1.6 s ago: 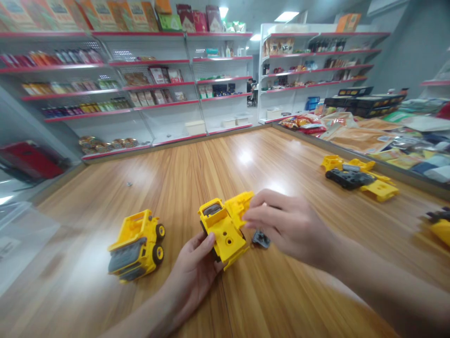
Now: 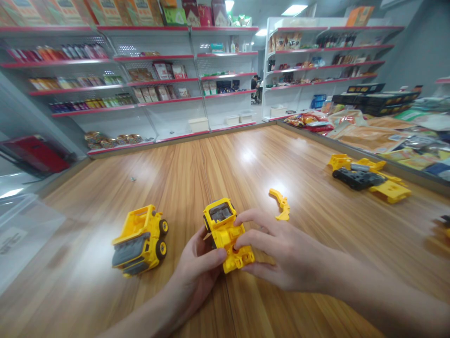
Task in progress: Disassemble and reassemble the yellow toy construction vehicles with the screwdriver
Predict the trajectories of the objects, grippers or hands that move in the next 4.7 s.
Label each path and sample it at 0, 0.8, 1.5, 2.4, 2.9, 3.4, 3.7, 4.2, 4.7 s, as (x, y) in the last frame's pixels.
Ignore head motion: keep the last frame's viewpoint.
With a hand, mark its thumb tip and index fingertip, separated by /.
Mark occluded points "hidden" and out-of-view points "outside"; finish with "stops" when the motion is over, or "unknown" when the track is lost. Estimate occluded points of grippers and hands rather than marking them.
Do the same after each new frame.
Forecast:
yellow toy truck body with cab: (226, 233) (222, 230) (217, 226) (221, 228) (225, 233) (229, 236) (228, 237) (230, 237) (228, 235)
black toy screwdriver: hidden (263, 234) hidden (261, 248) (262, 252) (263, 254) (263, 253) (263, 251) (269, 239)
left hand: (230, 249)/(227, 217) (224, 237)/(221, 217) (220, 236)/(213, 212) (225, 244)/(218, 217) (224, 247)/(221, 217) (232, 255)/(227, 222) (233, 254)/(226, 224) (239, 263)/(226, 231) (234, 253)/(226, 225)
right hand: (248, 265)/(239, 250) (247, 255)/(247, 247) (243, 258)/(242, 237) (238, 256)/(256, 251) (248, 252)/(259, 255) (252, 256)/(262, 260) (253, 255)/(267, 269) (255, 258)/(269, 270) (250, 240)/(271, 256)

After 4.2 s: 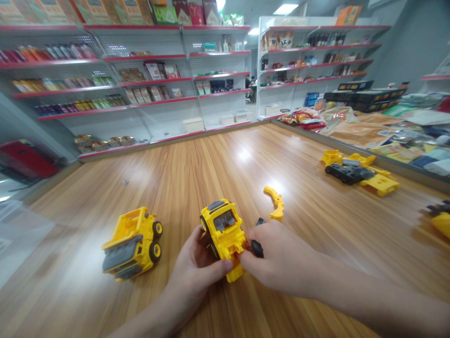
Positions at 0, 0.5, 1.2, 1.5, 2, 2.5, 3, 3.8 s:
yellow plastic arm mount: (234, 246) (231, 249) (232, 250) (233, 252) (230, 252) (229, 251) (225, 251) (226, 261)
black toy screwdriver: (257, 248) (262, 235) hidden hidden hidden hidden hidden (246, 250)
left hand: (232, 260)/(220, 229) (227, 251)/(220, 224) (228, 254)/(221, 225) (231, 256)/(223, 225) (227, 248)/(217, 222) (225, 248)/(216, 222) (225, 250)/(219, 223) (223, 259)/(221, 228)
right hand: (248, 255)/(262, 266) (243, 237)/(264, 252) (243, 247)/(235, 240) (241, 248)/(236, 246) (261, 228)/(264, 234) (264, 229)/(263, 234) (237, 249)/(234, 253) (244, 248)/(237, 242)

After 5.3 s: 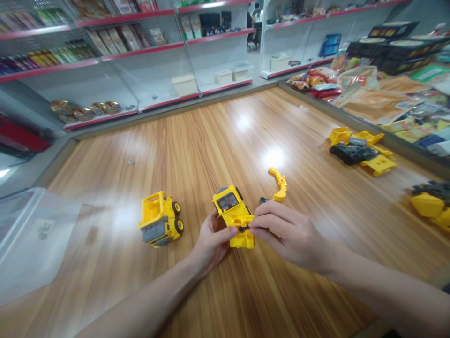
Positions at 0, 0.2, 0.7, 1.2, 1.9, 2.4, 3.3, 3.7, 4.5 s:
yellow toy truck body with cab: (233, 213) (232, 213) (232, 213) (235, 205) (229, 209) (221, 210) stops
yellow plastic arm mount: (242, 230) (242, 229) (242, 230) (248, 218) (247, 219) (241, 220) stops
black toy screwdriver: hidden hidden (261, 224) (261, 213) (268, 209) (261, 218) stops
small gray screw: (243, 229) (243, 228) (243, 229) (252, 217) (251, 217) (246, 219) stops
left hand: (238, 229)/(234, 207) (239, 229)/(232, 208) (238, 227)/(232, 206) (237, 221)/(232, 205) (238, 224)/(229, 205) (232, 219)/(225, 204) stops
right hand: (258, 230)/(254, 232) (257, 231)/(251, 234) (261, 226)/(254, 226) (267, 219)/(255, 214) (260, 215)/(261, 210) (261, 227)/(256, 212) (269, 224)/(253, 212) stops

